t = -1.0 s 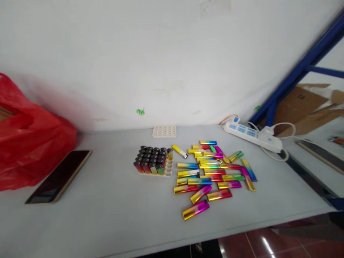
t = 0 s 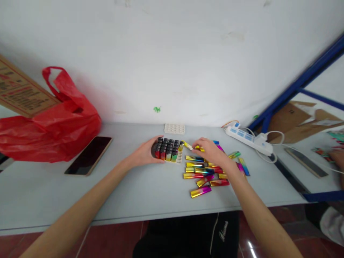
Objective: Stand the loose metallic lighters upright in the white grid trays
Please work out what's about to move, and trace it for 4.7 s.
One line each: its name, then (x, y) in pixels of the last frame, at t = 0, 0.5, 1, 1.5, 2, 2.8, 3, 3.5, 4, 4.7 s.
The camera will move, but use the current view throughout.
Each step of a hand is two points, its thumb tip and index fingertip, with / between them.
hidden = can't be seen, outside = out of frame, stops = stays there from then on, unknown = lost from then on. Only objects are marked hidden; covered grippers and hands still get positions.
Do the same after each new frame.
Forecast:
white grid tray packed with lighters: (168, 154) (171, 146) (171, 146) (169, 148) (168, 150) (169, 149) (170, 148) (166, 149) (167, 149) (170, 148)
blue and gold lighter: (200, 148) (201, 146) (199, 134) (193, 140) (199, 143) (189, 142) (188, 142) (180, 142) (182, 139) (182, 139)
left hand: (165, 160)/(164, 135) (168, 153)/(162, 130) (168, 154)/(164, 137) (166, 153)/(164, 137) (165, 153)/(162, 139) (166, 153)/(163, 138) (166, 153)/(165, 138) (165, 153)/(164, 139) (164, 153)/(163, 140) (168, 153)/(164, 139)
right hand: (192, 149)/(192, 147) (197, 150)/(197, 149) (203, 124)/(198, 130) (185, 133)/(194, 144) (191, 135)/(198, 147) (187, 138)/(189, 143) (186, 139)/(190, 146) (180, 144)/(181, 145) (195, 141)/(194, 140) (218, 144)/(219, 143)

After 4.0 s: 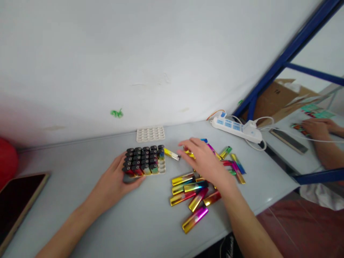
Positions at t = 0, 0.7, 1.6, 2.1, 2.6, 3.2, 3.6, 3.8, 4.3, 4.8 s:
magenta and gold lighter: hidden (202, 149) (178, 153) (178, 154) (166, 159) (161, 158) stops
blue and gold lighter: (199, 141) (199, 141) (199, 141) (199, 141) (199, 141) (199, 141) (199, 141) (201, 140) (196, 132) (184, 140)
right hand: (179, 151)/(178, 149) (208, 149)/(209, 145) (170, 149)/(180, 159) (169, 150)/(178, 159) (164, 154)/(172, 160) (163, 161)/(170, 163) (200, 141)/(196, 137) (203, 143)/(198, 141) (196, 132)/(195, 131) (175, 137)/(178, 146)

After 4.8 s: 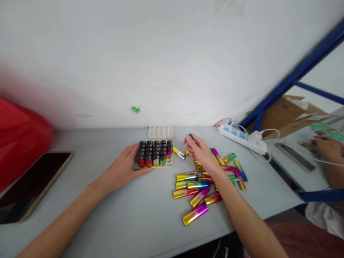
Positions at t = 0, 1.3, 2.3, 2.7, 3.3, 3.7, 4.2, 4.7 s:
blue and gold lighter: (192, 139) (185, 144) (171, 158) stops
silver and gold lighter: (179, 153) (179, 153) (179, 153) (179, 153) (180, 141) (186, 144) (184, 152) (183, 151)
right hand: (185, 135)/(185, 144) (178, 143)/(179, 147) (169, 159)/(175, 162) (184, 148)/(186, 151) (183, 143)/(184, 141) (184, 136)/(183, 142) (177, 151)/(186, 159) (174, 150)/(186, 158)

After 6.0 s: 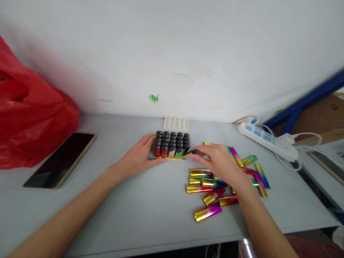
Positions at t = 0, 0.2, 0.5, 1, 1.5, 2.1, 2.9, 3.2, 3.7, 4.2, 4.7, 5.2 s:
white grid tray packed with lighters: (171, 149) (171, 150) (171, 149) (171, 149) (165, 148) (170, 130) (181, 129) stops
white grid tray, mostly empty: (176, 123) (176, 123) (176, 123) (176, 123) (177, 124) (182, 152) (183, 153) (182, 153) (183, 152) (184, 159) stops
silver and gold lighter: (191, 153) (188, 155) (186, 153) (184, 153) (184, 153) (186, 132) (192, 130) stops
red and gold lighter: (212, 145) (212, 145) (212, 145) (212, 145) (212, 145) (212, 145) (211, 141) (212, 120) (204, 134) (201, 145) (201, 144) (187, 147)
left hand: (167, 159)/(163, 139) (167, 160)/(163, 139) (167, 159)/(163, 139) (166, 159)/(162, 138) (159, 157)/(153, 139) (166, 137)/(159, 129) (166, 163)/(166, 143) (171, 163)/(173, 142) (176, 164)/(172, 148) (174, 172)/(172, 150) stops
right hand: (189, 155)/(195, 161) (187, 158)/(189, 161) (184, 160)/(193, 165) (200, 134)/(196, 137) (182, 131)/(182, 128) (187, 163)/(188, 161) (214, 144)/(213, 141) (218, 120)/(215, 119) (198, 132)/(197, 135) (192, 140)/(201, 153) (192, 139)/(201, 151) (182, 147)/(184, 151)

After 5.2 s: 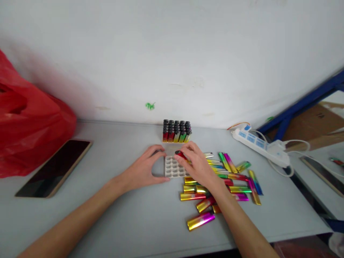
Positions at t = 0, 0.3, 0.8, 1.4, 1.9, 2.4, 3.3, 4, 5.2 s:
red and gold lighter: (182, 155) (173, 155) (169, 153) stops
magenta and gold lighter: (201, 221) (201, 221) (201, 221) (201, 221) (194, 221) (211, 163) (193, 155) (188, 154) (171, 155)
right hand: (176, 155)/(179, 159) (172, 153)/(173, 160) (165, 156)/(168, 154) (224, 162)/(225, 164) (206, 224)/(199, 213) (215, 149)/(208, 151) (183, 150)/(192, 162) (178, 149)/(186, 160) (168, 159)/(173, 154)

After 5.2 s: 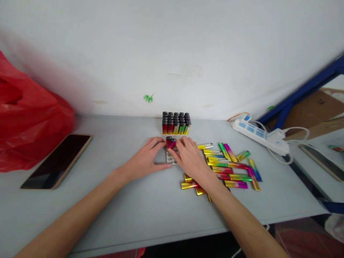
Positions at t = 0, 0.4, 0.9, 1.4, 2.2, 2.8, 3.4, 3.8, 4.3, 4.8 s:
silver and gold lighter: (205, 146) (205, 146) (202, 142) (195, 137) (192, 146) (191, 147) (181, 150) (177, 148) (172, 150) (169, 150)
right hand: (168, 150)/(173, 146) (197, 137)/(192, 126) (206, 145)/(205, 142) (195, 130)/(192, 131) (185, 144)/(194, 156) (184, 145)/(193, 156) (175, 150)/(174, 149) (174, 149)/(177, 154) (168, 152)/(175, 155) (203, 134)/(202, 136)

